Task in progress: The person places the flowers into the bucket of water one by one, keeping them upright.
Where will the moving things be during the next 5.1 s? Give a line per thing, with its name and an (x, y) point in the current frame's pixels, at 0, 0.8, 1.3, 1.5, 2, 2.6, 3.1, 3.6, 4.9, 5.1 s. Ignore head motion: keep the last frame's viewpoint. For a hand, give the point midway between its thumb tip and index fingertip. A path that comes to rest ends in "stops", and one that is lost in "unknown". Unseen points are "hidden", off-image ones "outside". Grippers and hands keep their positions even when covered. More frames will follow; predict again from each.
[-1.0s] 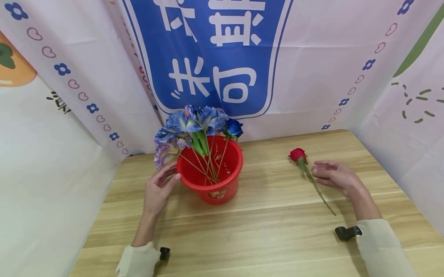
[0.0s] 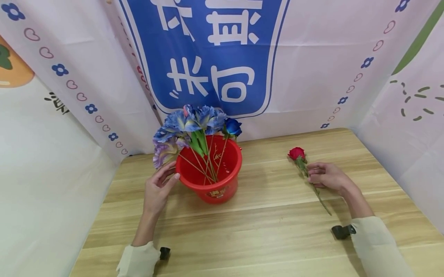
red rose: (305, 170) (304, 167) (306, 159) (306, 157) (303, 146) (281, 130) (263, 120) (250, 115) (205, 124) (199, 130)
right hand: (300, 172) (301, 172) (302, 165) (302, 163) (298, 153) (275, 138) (257, 131) (244, 127) (204, 131) (199, 137)

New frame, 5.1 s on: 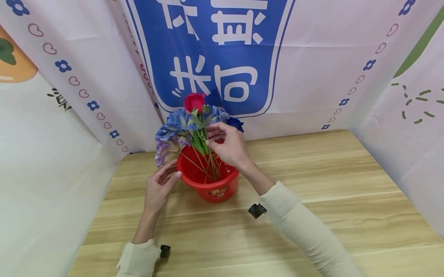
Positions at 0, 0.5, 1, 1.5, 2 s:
red rose: (202, 129) (200, 139) (199, 143) (196, 158) (204, 155)
right hand: (201, 136) (199, 147) (197, 153) (200, 150) (206, 150)

